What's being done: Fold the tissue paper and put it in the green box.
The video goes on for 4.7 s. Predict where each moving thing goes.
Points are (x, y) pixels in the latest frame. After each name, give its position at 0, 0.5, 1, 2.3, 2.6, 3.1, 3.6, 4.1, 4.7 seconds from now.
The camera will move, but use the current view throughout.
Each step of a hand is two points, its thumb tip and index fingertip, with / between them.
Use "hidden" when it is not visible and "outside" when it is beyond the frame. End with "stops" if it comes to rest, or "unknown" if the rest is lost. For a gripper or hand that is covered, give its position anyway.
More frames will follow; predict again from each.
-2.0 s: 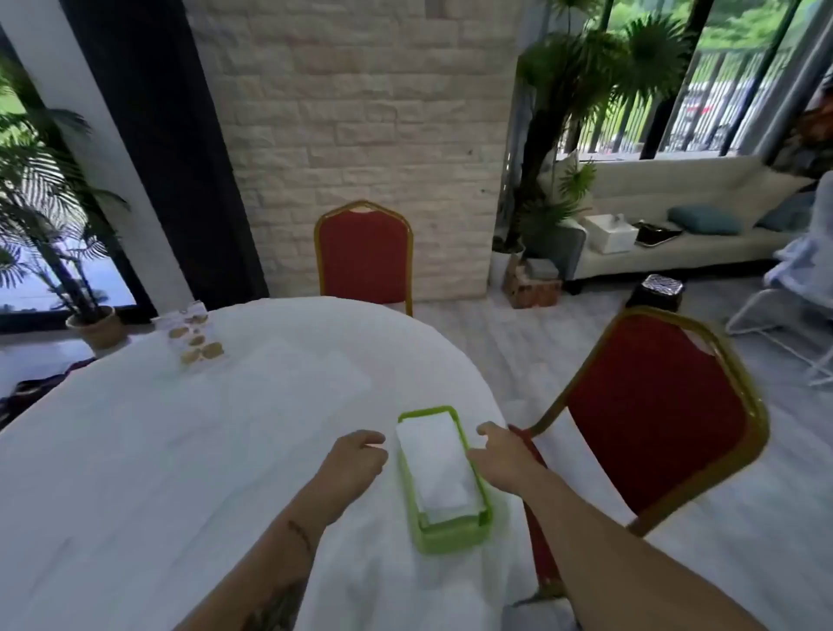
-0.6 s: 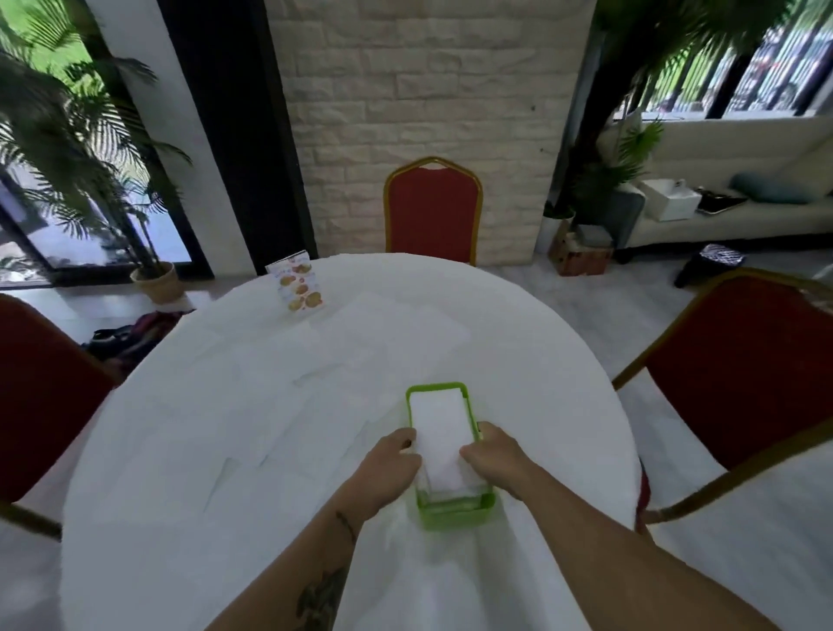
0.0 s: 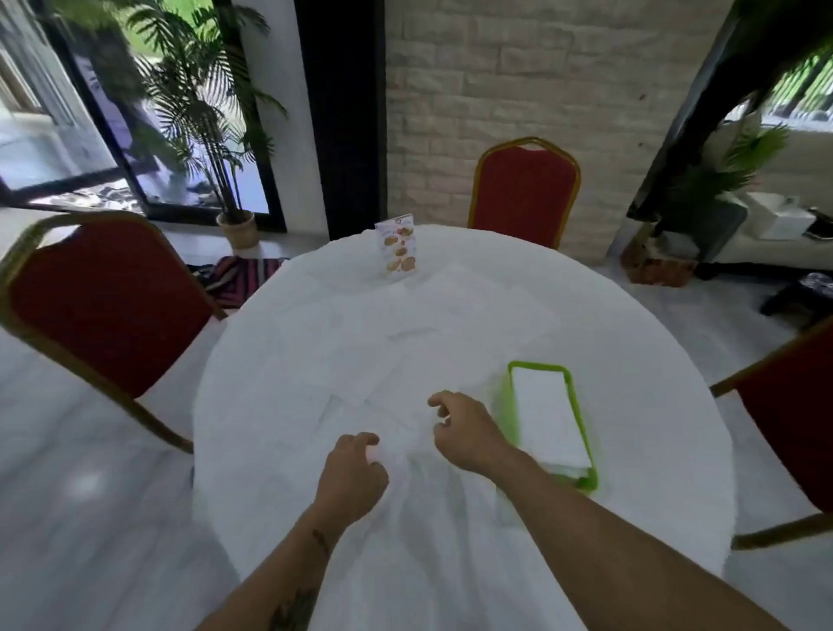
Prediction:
white tissue paper: (362, 442) (362, 454) (367, 472) (395, 491) (464, 404) (539, 417) (539, 408) (546, 416) (546, 416)
white tissue paper: (293, 397) (293, 397) (293, 397) (293, 397) (293, 397) (293, 397) (293, 397) (293, 397) (280, 409)
left hand: (374, 462)/(374, 434) (362, 523)/(359, 469) (332, 520)/(341, 481) (350, 502)/(363, 465) (416, 437)/(427, 406) (516, 439)/(510, 402) (530, 460)/(518, 418) (434, 427)/(438, 406) (298, 450)/(293, 414)
right hand: (440, 426)/(430, 403) (408, 467)/(418, 446) (411, 449)/(403, 451) (413, 468)/(405, 466) (496, 399)/(484, 386) (577, 423)/(573, 403) (554, 463)/(548, 435) (475, 406)/(464, 382) (360, 446)/(362, 422)

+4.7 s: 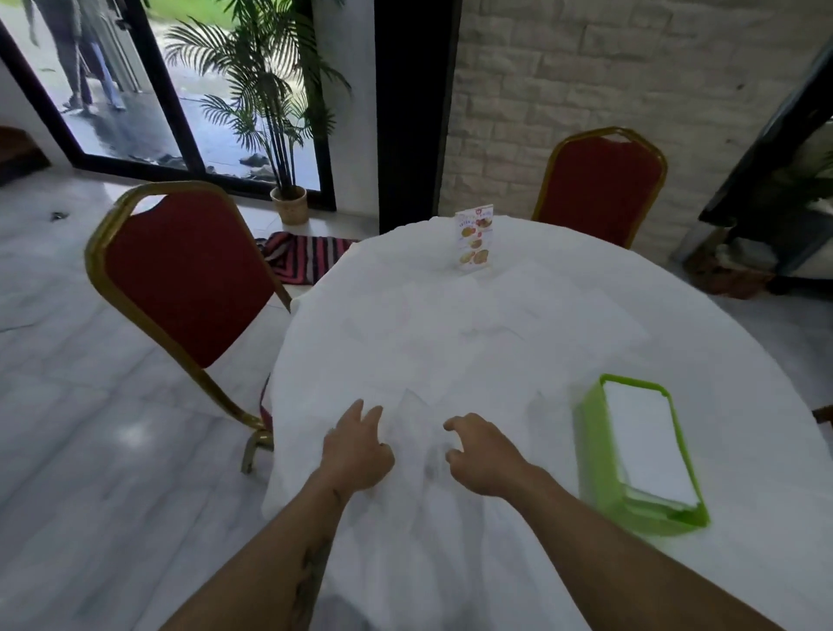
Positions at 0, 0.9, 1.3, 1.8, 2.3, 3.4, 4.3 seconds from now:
white tissue paper: (362, 397) (416, 465) (447, 494) (425, 497) (419, 492) (466, 473) (650, 439)
left hand: (383, 442)/(376, 403) (399, 516)/(428, 475) (415, 541)/(446, 509) (381, 535)/(402, 504) (365, 527)/(386, 483) (425, 470)/(440, 444) (626, 476)/(624, 441)
right hand: (451, 448)/(448, 421) (508, 502)/(515, 463) (506, 509)/(516, 480) (469, 493)/(457, 469) (455, 510)/(457, 475) (481, 455)/(478, 454) (699, 459)/(698, 448)

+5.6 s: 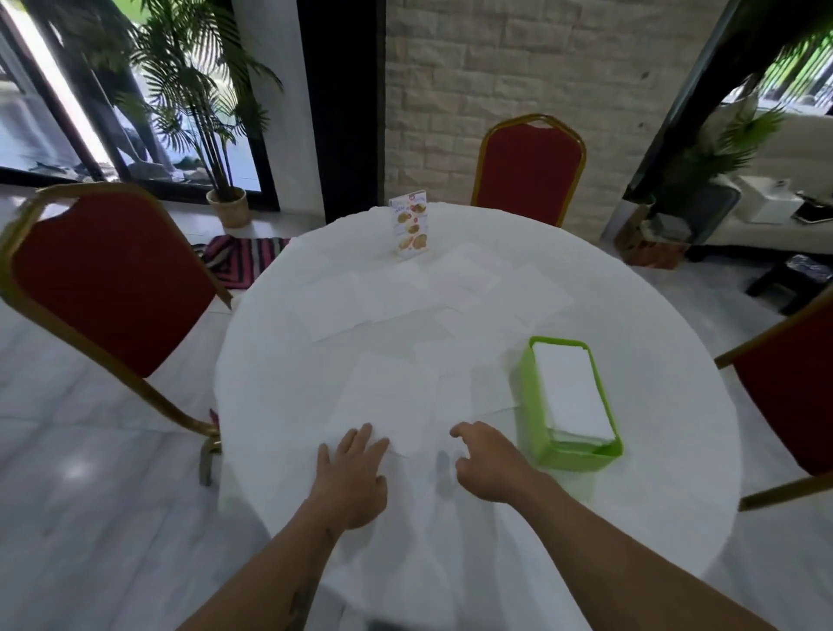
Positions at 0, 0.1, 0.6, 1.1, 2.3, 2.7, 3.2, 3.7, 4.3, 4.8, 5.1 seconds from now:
white tissue paper: (384, 403) (379, 414) (386, 459) (387, 460) (354, 487) (355, 488) (437, 423) (567, 389) (563, 377) (573, 390) (573, 390)
left hand: (381, 472)/(384, 433) (369, 484)/(379, 445) (335, 521)/(363, 491) (338, 532)/(365, 501) (318, 518)/(335, 479) (316, 512)/(336, 479) (401, 424)/(412, 395) (523, 416)/(524, 382) (550, 424)/(554, 400) (465, 415)/(462, 380) (454, 432)/(456, 397)
right hand: (463, 459)/(453, 430) (456, 474)/(449, 438) (431, 473)/(445, 444) (436, 465)/(447, 439) (385, 490)/(387, 454) (374, 473)/(369, 477) (452, 410)/(446, 408) (614, 400)/(601, 398) (565, 427)/(575, 409) (515, 398)/(500, 371) (492, 427)/(480, 400)

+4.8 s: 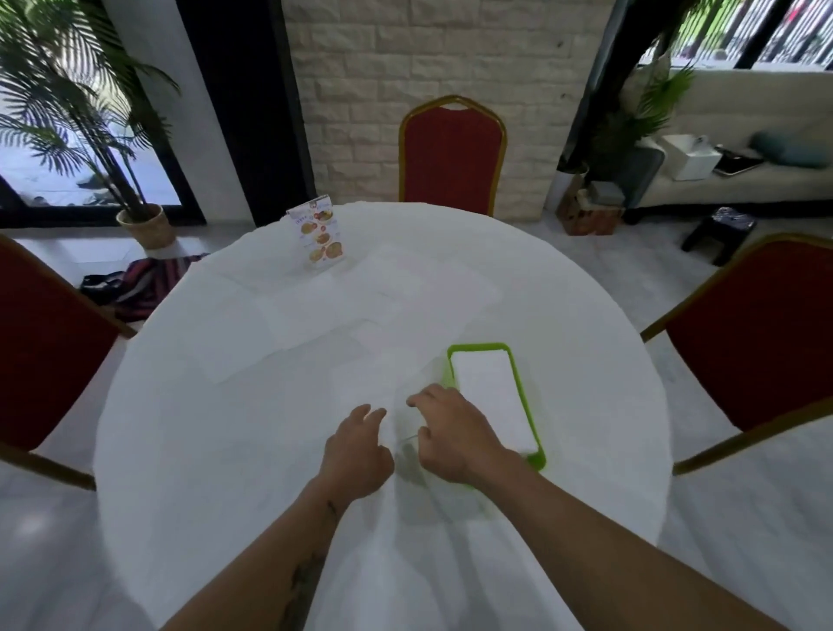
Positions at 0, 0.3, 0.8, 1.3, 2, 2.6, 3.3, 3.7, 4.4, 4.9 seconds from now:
white tissue paper: (384, 397) (379, 411) (350, 480) (358, 525) (350, 527) (329, 531) (323, 559) (335, 530) (493, 402) (488, 394)
left hand: (382, 446)/(379, 406) (374, 466)/(375, 424) (300, 533)/(332, 492) (291, 574)/(322, 552) (278, 563)/(311, 519) (251, 559)/(279, 519) (266, 562)/(292, 509) (286, 540)/(302, 493) (449, 438)/(449, 398) (473, 439)/(466, 405)
right hand: (424, 427)/(410, 395) (404, 461)/(393, 429) (396, 525)/(399, 476) (388, 533)/(400, 486) (390, 523)/(410, 487) (360, 529)/(352, 528) (336, 541)/(343, 540) (360, 516)/(348, 523) (534, 424)/(516, 412) (515, 412)/(519, 378)

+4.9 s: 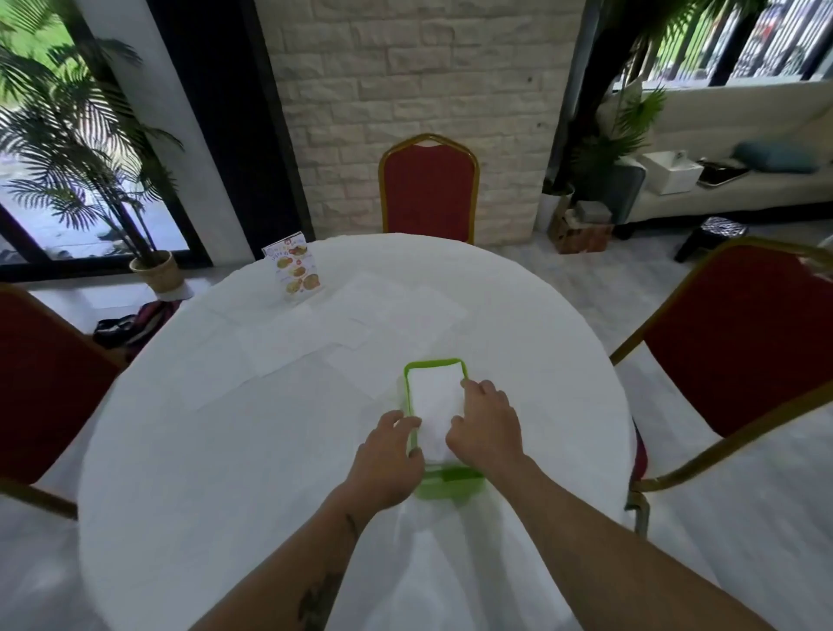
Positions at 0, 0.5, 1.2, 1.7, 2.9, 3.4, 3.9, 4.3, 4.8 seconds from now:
white tissue paper: (371, 362) (371, 362) (364, 359) (375, 362) (323, 459) (303, 475) (302, 478) (369, 401) (441, 411)
left hand: (418, 448)/(416, 418) (389, 443)/(397, 421) (326, 396)/(334, 379) (337, 397)/(344, 371) (271, 488)/(295, 453) (243, 497)/(270, 455) (249, 495)/(276, 459) (314, 432)/(327, 402) (388, 450)/(398, 415)
right hand: (460, 421)/(466, 388) (423, 409)/(412, 387) (352, 405)/(364, 382) (378, 396)/(377, 384) (331, 456)/(331, 445) (310, 478)/(327, 450) (314, 464)/(309, 462) (377, 400)/(372, 405) (467, 416)/(458, 416)

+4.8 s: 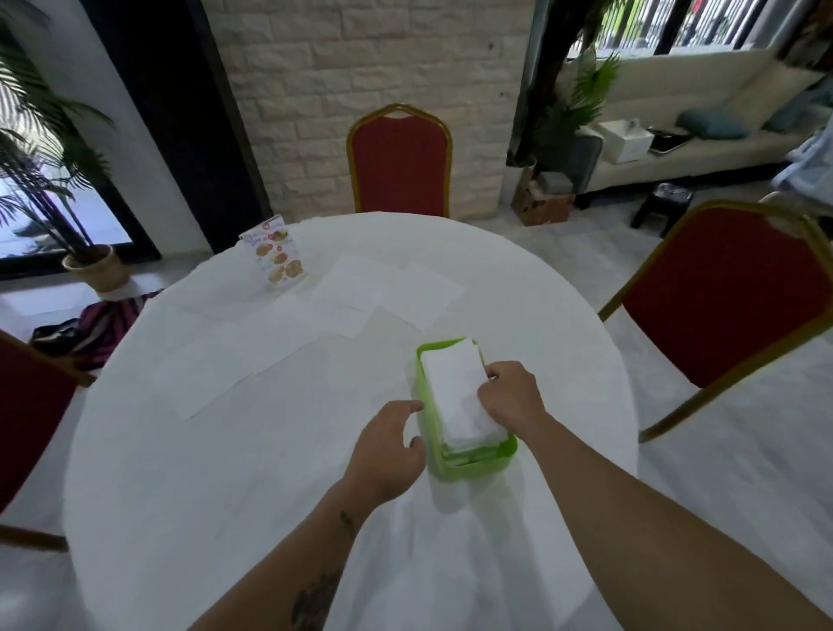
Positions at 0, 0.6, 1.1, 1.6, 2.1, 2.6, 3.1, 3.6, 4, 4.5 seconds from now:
white tissue paper: (198, 375) (198, 375) (198, 375) (198, 375) (198, 375) (194, 367) (207, 388) (262, 445) (268, 458) (238, 475)
white tissue paper: (269, 333) (269, 333) (269, 333) (269, 333) (269, 333) (269, 333) (265, 338) (275, 356) stops
left hand: (417, 438)/(420, 401) (450, 422)/(449, 399) (304, 420)/(317, 400) (204, 424)/(201, 387) (198, 445)/(201, 409) (198, 436)/(196, 395) (190, 456)/(206, 419) (223, 523)/(258, 487) (201, 524)/(239, 498) (172, 534)/(203, 504)
right hand: (492, 395)/(482, 396) (465, 413)/(462, 398) (344, 387)/(340, 364) (265, 414)/(272, 392) (285, 432)/(293, 409) (260, 427)/(266, 404) (269, 438)/(279, 418) (303, 448)/(303, 448) (299, 456)/(331, 414) (273, 500)/(247, 474)

